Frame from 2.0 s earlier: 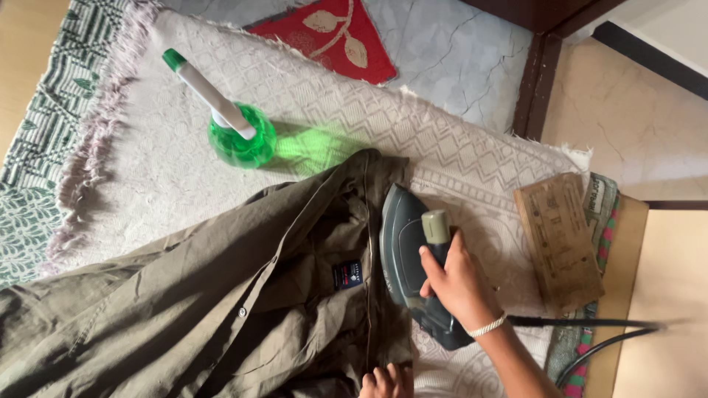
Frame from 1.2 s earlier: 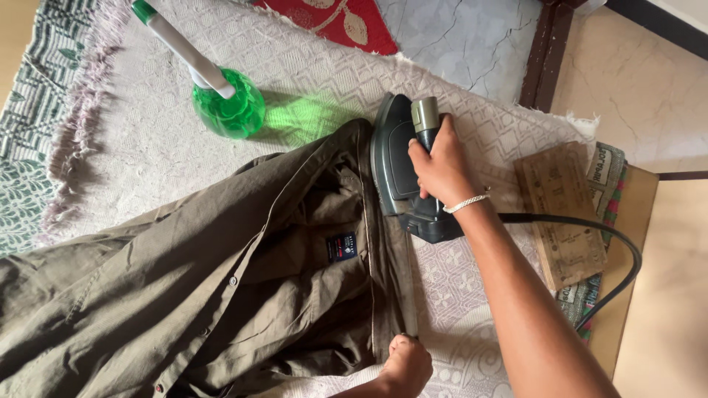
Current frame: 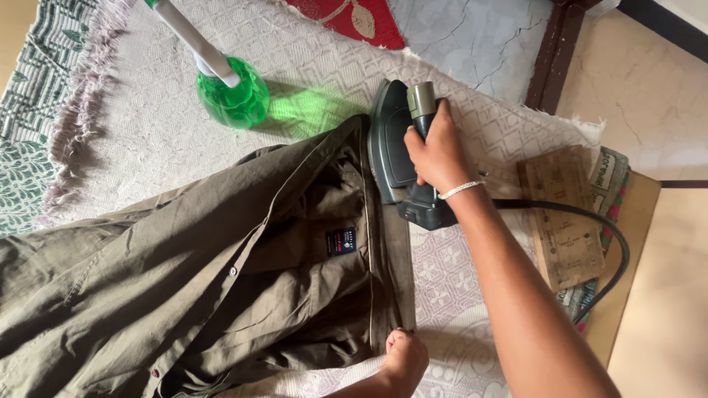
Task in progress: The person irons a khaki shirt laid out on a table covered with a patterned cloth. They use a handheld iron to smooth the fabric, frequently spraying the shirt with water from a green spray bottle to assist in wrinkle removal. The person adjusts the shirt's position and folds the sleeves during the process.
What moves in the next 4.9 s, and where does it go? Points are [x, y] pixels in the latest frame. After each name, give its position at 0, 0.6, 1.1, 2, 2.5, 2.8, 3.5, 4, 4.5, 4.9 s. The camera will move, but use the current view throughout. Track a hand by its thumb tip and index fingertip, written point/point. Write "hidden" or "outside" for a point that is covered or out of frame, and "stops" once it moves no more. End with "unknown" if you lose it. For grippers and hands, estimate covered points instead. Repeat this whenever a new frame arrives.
dark grey electric iron: [405, 155] [417, 202] [422, 238] [435, 325] [421, 309] [402, 264] [402, 158] [404, 122] [414, 122] [413, 178]
khaki shirt: [219, 271] [214, 270] [218, 260] [217, 250] [231, 239] [243, 256] [228, 257] [217, 248] [219, 250] [223, 264]
left hand: [401, 360]/[398, 359] [375, 350]/[372, 345] [379, 345]/[380, 346] [365, 311]/[353, 307] [364, 110]/[349, 82] [352, 108]/[341, 97] [335, 96]/[333, 78] [384, 320]/[379, 317] [410, 338]/[409, 337] [402, 339]/[401, 340]
right hand: [409, 130]/[430, 112] [422, 179]/[440, 167] [425, 217]/[443, 204] [438, 310]/[454, 299] [426, 315]/[440, 282] [404, 268]/[423, 251] [398, 130]/[422, 114] [405, 93]/[425, 82] [417, 95]/[435, 81] [415, 154]/[433, 136]

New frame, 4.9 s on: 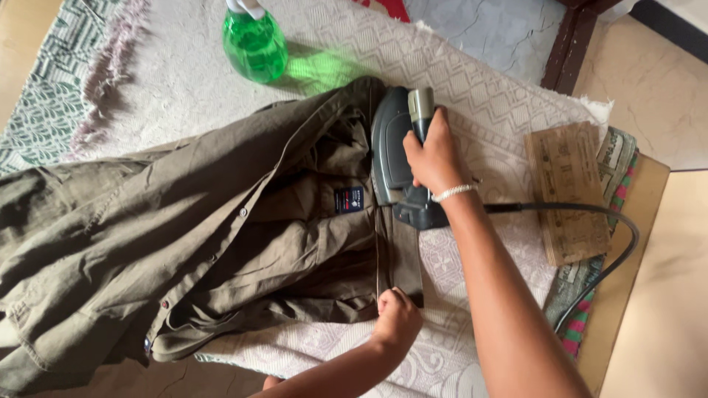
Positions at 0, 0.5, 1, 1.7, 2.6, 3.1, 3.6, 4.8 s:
dark grey electric iron: [405, 158] [405, 237] [411, 305] [428, 256] [437, 225] [433, 153] [427, 167] [431, 321]
khaki shirt: [219, 227] [220, 238] [225, 249] [240, 248] [247, 253] [248, 246] [245, 247] [240, 247]
left hand: [389, 320]/[388, 321] [361, 328]/[359, 325] [372, 327]/[360, 350] [396, 324]/[398, 328] [417, 331]/[415, 329] [410, 325]/[412, 324] [413, 316]/[418, 324] [376, 333]/[378, 314]
right hand: [407, 134]/[427, 118] [409, 220]/[427, 208] [415, 293]/[428, 282] [435, 245]/[461, 227] [443, 210]/[460, 197] [440, 129]/[456, 113] [431, 141]/[448, 121] [438, 319]/[457, 301]

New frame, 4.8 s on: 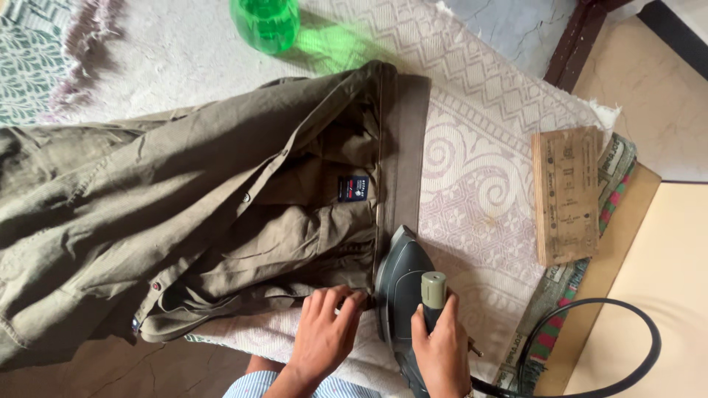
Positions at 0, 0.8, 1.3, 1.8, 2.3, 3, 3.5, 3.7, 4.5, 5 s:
dark grey electric iron: [412, 307] [405, 274] [396, 173] [418, 54] [409, 148] [409, 313] [412, 157] [425, 85] [402, 236] [408, 313]
khaki shirt: [219, 210] [192, 198] stops
left hand: [354, 314]/[358, 296] [345, 314]/[348, 287] [344, 316]/[345, 289] [346, 317]/[347, 289] [347, 313]/[348, 286] [346, 305]/[356, 276] [341, 306]/[348, 276] [341, 305]/[348, 277] [338, 309]/[346, 278] [335, 310]/[344, 281]
right hand: [419, 306]/[441, 291] [417, 273]/[439, 262] [420, 175]/[441, 165] [439, 45]/[466, 26] [424, 129]/[445, 117] [423, 300]/[444, 287] [428, 142]/[451, 129] [445, 65]/[467, 56] [410, 209]/[436, 186] [412, 306]/[433, 290]

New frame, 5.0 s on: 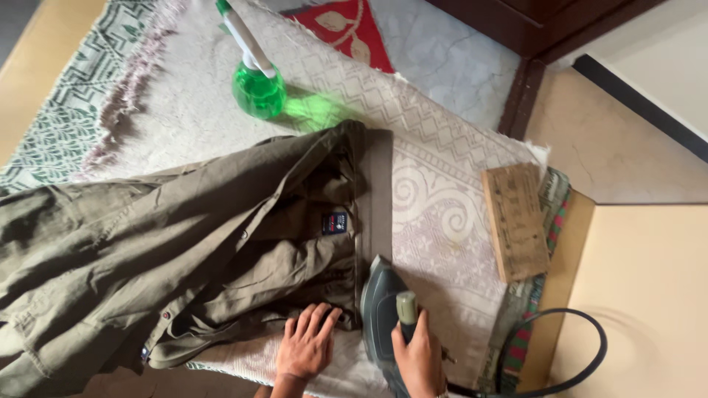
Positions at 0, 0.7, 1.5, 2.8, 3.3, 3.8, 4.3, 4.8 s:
dark grey electric iron: [389, 326] [373, 112] [396, 318] [527, 203] stops
khaki shirt: [210, 252] [210, 252] [210, 252] [145, 193] [69, 190] outside outside [305, 140]
left hand: [330, 333]/[336, 306] [328, 331]/[331, 305] [314, 303]/[331, 286] [185, 224]/[211, 197] [113, 268]/[130, 228] unknown
right hand: [398, 323]/[416, 306] [377, 95]/[395, 84] [398, 318]/[420, 301] [340, 275]/[345, 259] [400, 291]/[396, 264] outside [579, 223]/[566, 198] [368, 304]/[335, 287]

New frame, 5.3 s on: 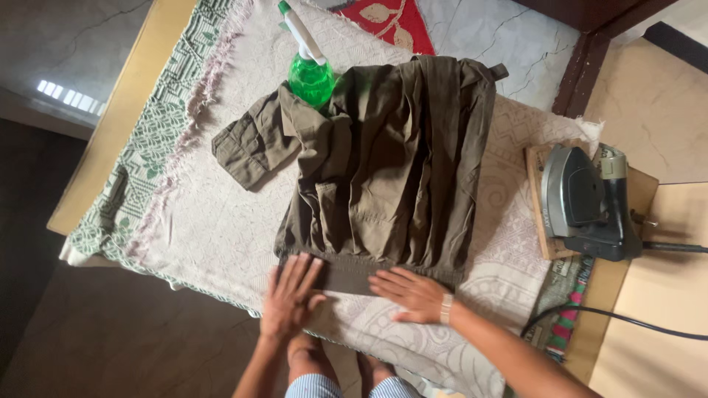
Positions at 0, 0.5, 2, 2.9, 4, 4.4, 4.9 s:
dark grey electric iron: [586, 201] [586, 201] [586, 201] [586, 201] [560, 152] [527, 196] [414, 267]
green spray bottle: [311, 78] [311, 78] [405, 335] [441, 354] [238, 230] stops
left hand: [327, 293]/[317, 256] [303, 295]/[257, 264] [297, 319]/[271, 286] [330, 320]/[313, 271] [262, 228]/[204, 211] [320, 294]/[296, 257] [323, 300]/[305, 264]
right hand: [392, 322]/[376, 287] [376, 194]/[383, 162] [359, 299]/[362, 291] [403, 336]/[391, 313] [569, 159]/[583, 130] [539, 205]/[550, 200] [428, 274]/[427, 259]

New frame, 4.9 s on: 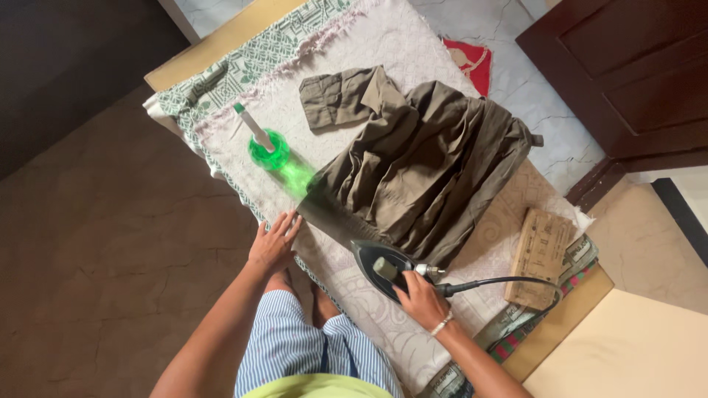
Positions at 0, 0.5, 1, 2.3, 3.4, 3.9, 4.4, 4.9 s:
dark grey electric iron: [389, 273] [347, 240] [332, 223] [360, 249] [415, 272] [422, 284] [361, 237] [402, 272]
left hand: [294, 254]/[300, 215] [293, 258]/[294, 225] [285, 266]/[286, 233] [285, 271]/[303, 238] [309, 212]/[303, 199] [323, 194]/[310, 183] [318, 191]/[315, 185] [316, 188]/[313, 183]
right hand: [397, 287]/[403, 275] [351, 248]/[355, 228] [334, 231]/[341, 212] [366, 258]/[368, 235] [419, 285]/[426, 267] [427, 302]/[433, 283] [358, 255]/[365, 241] [403, 290]/[413, 269]

